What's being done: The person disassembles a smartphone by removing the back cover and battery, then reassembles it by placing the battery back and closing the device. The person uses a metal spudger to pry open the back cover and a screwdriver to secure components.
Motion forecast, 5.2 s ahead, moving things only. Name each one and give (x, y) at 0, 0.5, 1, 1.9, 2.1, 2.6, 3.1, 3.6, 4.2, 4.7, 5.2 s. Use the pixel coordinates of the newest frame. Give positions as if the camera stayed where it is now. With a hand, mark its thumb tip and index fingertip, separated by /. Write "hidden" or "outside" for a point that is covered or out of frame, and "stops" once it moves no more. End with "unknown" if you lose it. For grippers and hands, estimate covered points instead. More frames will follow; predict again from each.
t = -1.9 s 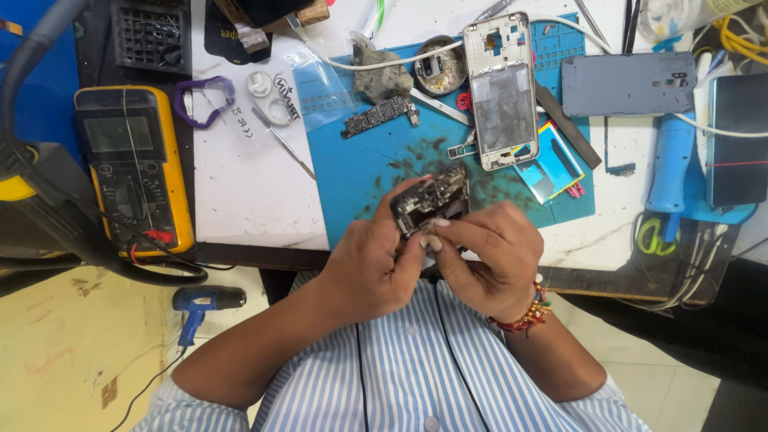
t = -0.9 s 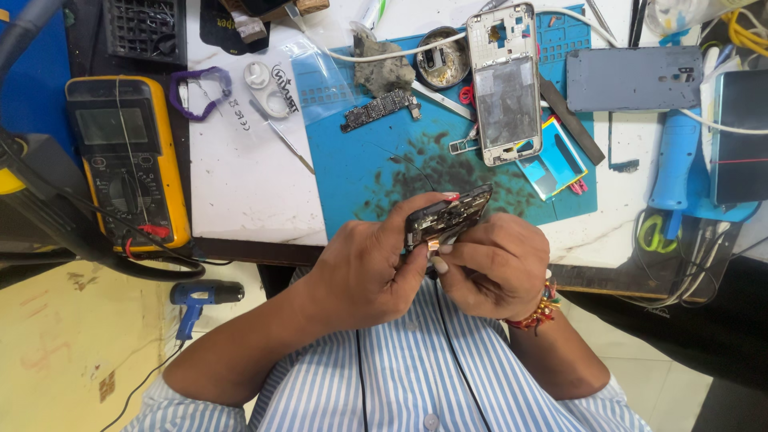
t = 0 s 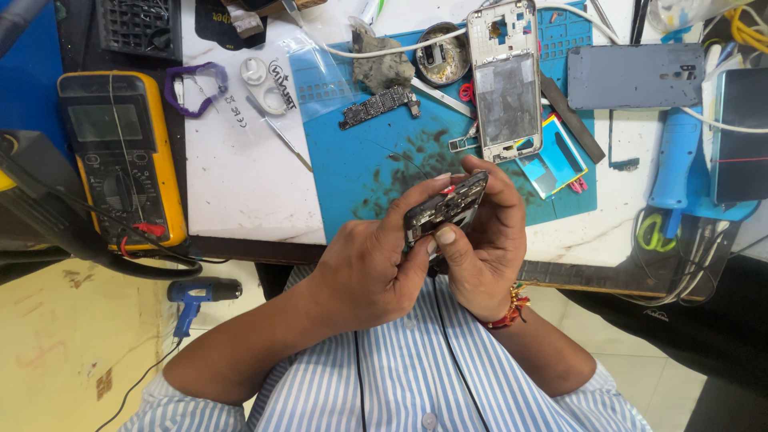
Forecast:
opened smartphone body: (445, 210) (445, 209) (443, 206) (387, 191) (399, 191) (405, 196) (406, 193) (413, 194) (415, 199) (410, 197) (375, 196)
phone battery with yellow edges: (552, 157) (552, 157) (552, 157) (552, 157) (552, 157) (552, 157) (552, 157) (552, 157) (550, 165) (560, 171) (483, 189)
blue protective film: (552, 157) (552, 157) (552, 157) (552, 157) (552, 157) (552, 157) (552, 157) (552, 157) (550, 165) (560, 171) (483, 189)
left hand: (429, 247)/(433, 173) (431, 248)/(433, 171) (423, 250)/(435, 171) (374, 183)/(396, 176) (384, 207)/(409, 197) (378, 241)/(373, 213) (382, 228)/(376, 199) (387, 234)/(375, 218) (386, 234)/(381, 198) (383, 232)/(380, 200) (404, 217)/(416, 172)
right hand: (443, 230)/(480, 180) (443, 229)/(480, 176) (436, 217)/(472, 171) (397, 251)/(430, 184) (416, 239)/(432, 174) (426, 233)/(441, 187) (434, 233)/(453, 199) (439, 231)/(453, 206) (526, 177)/(565, 144) (552, 175)/(588, 152) (506, 197)/(514, 165)

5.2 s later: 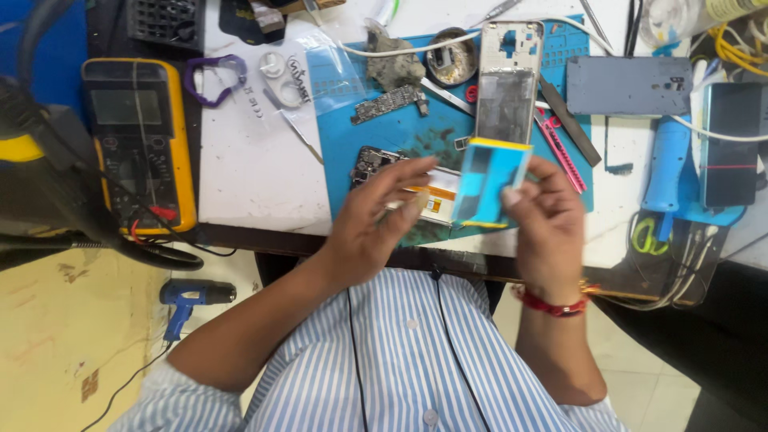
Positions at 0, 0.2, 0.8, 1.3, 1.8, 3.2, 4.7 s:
phone battery with yellow edges: (491, 184) (430, 201) (421, 199) (437, 202) (427, 201) (444, 225) (439, 210)
blue protective film: (491, 184) (432, 199) (423, 197) (439, 200) (429, 198) (649, 159) (638, 152)
left hand: (413, 209)/(425, 167) (399, 161)/(452, 161) (389, 172)/(436, 154) (413, 179)/(455, 171) (403, 175)/(441, 155) (441, 257)/(456, 185) (401, 241)/(384, 182)
right hand: (510, 196)/(518, 166) (445, 209)/(461, 176) (420, 245)/(424, 241) (429, 234)/(453, 238) (425, 243)/(440, 242) (580, 185)/(595, 161) (449, 249)/(455, 222)

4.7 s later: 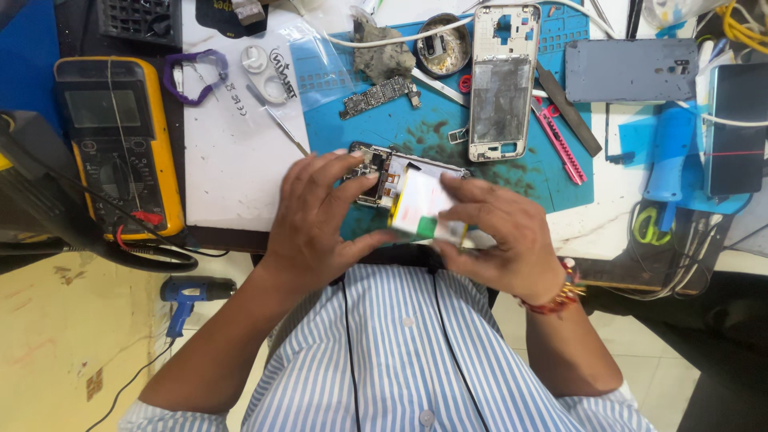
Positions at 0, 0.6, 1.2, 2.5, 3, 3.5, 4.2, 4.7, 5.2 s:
opened smartphone body: (396, 180) (398, 178) (397, 179) (389, 179) (380, 173) (388, 176) (384, 176) (411, 184) (409, 182)
phone battery with yellow edges: (428, 205) (413, 184) (412, 185) (424, 188) stops
left hand: (391, 237)/(370, 178) (384, 232)/(374, 193) (384, 231)/(374, 196) (379, 229)/(376, 195) (378, 225)/(375, 192) (379, 226)/(374, 193) (379, 225)/(371, 188) (381, 225)/(377, 191) (384, 219)/(384, 189)
right hand: (440, 245)/(445, 217) (429, 216)/(423, 189) (428, 218)/(422, 192) (401, 174)/(408, 158) (387, 161)/(401, 151) (385, 157)/(407, 147) (406, 197)/(391, 158) (496, 159)/(483, 145) (497, 175)/(493, 164)

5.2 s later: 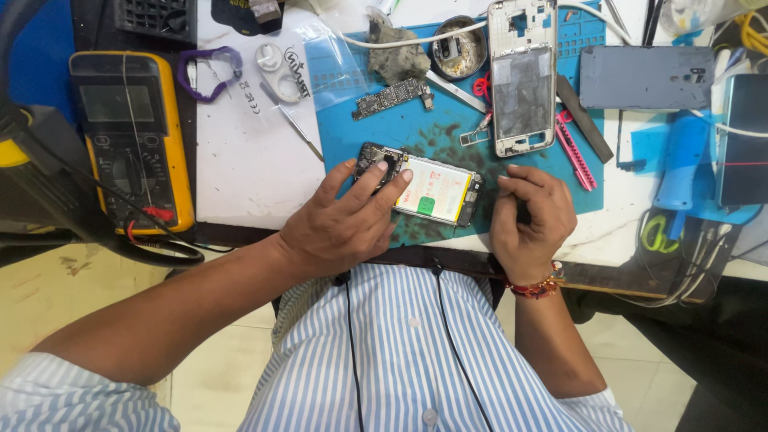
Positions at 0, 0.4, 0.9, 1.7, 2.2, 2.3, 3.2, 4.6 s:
silver phone midframe: (523, 76) (523, 76) (523, 76) (523, 76) (526, 75) (526, 74) (541, 82) (564, 84)
left hand: (392, 220)/(394, 191) (389, 222)/(392, 193) (387, 226)/(383, 200) (393, 228)/(383, 198) (389, 213)/(370, 174) (388, 211)/(369, 172) (367, 195)/(365, 160) (385, 221)/(374, 160)
right hand: (507, 180)/(503, 169) (500, 183)/(495, 172) (502, 186)/(499, 177) (505, 190)/(500, 180) (487, 153)/(558, 116) (484, 153)/(560, 113) (512, 156)/(566, 131) (412, 227)/(421, 193)

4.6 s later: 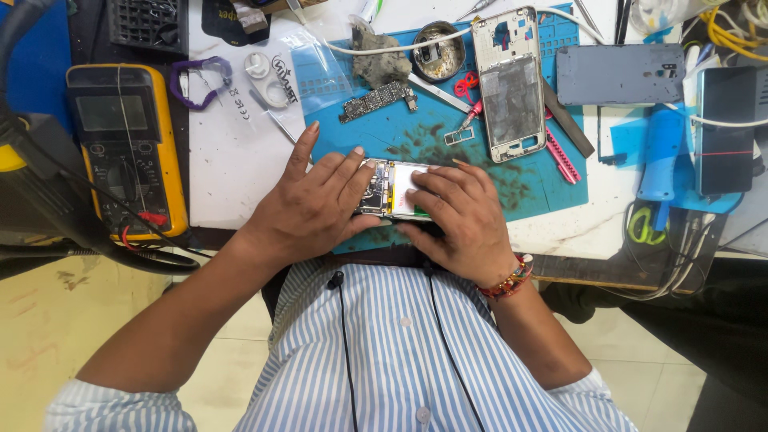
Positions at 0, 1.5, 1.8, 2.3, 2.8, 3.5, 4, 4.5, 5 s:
opened smartphone body: (398, 191) (386, 233) (390, 250) (387, 247) (373, 242) (370, 234) (370, 224) stops
phone battery with yellow edges: (410, 191) hidden (396, 286) (394, 270) (381, 262) (382, 252) (386, 234) (388, 232) (392, 229)
metal tweezers: (440, 94) (440, 94) (425, 86) (459, 103) (503, 159) (536, 221) (456, 277) (464, 278) (455, 299)
dirty grey cloth: (379, 62) (379, 62) (379, 62) (379, 62) (438, 92) (452, 103) stops
left hand: (377, 223)/(364, 163) (407, 233)/(387, 159) (402, 271)/(417, 178) (346, 222)/(404, 191) (319, 190)/(390, 193) (308, 182)/(395, 182) (315, 199)/(379, 176) (324, 208)/(381, 178) (315, 203)/(383, 181)
right hand: (403, 228)/(411, 194) (445, 148)/(447, 129) (444, 103)/(444, 94) (486, 139)/(485, 130) (510, 170)/(499, 147) (475, 202)/(480, 175) (396, 267)/(397, 240) (396, 265)/(400, 243) (392, 272)/(393, 249)

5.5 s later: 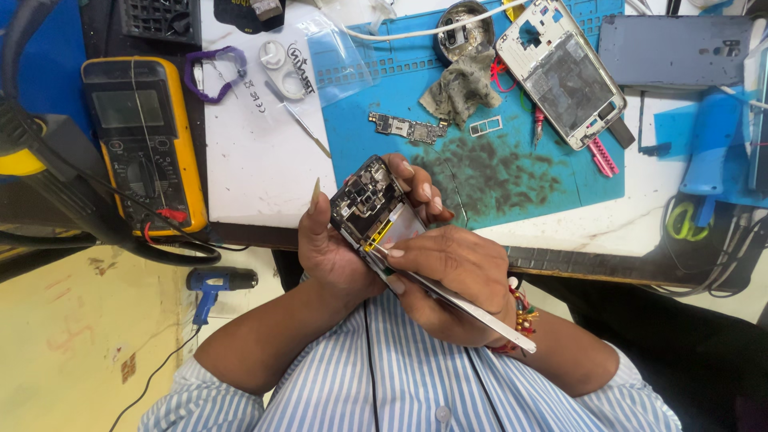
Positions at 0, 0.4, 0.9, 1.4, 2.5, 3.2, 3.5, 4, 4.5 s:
phone battery with yellow edges: (401, 229) (400, 227) (399, 225) (401, 227) (403, 218) (406, 214) (407, 212) (410, 210) (411, 207)
metal tweezers: (464, 305) (460, 305) (460, 305) (469, 291) (451, 313) (473, 291) (487, 276) (499, 266) (495, 272)
left hand: (309, 195)/(401, 183) (311, 196)/(397, 177) (313, 195)/(389, 181) (323, 204)/(397, 178) (347, 212)/(354, 173) (371, 205)/(348, 172) (376, 196)/(350, 172) stops
right hand: (398, 277)/(396, 253) (394, 274)/(395, 252) (400, 273)/(400, 252) (401, 268)/(399, 248) (409, 261)/(409, 253) (415, 247)/(424, 231) (423, 242)/(431, 223) stops

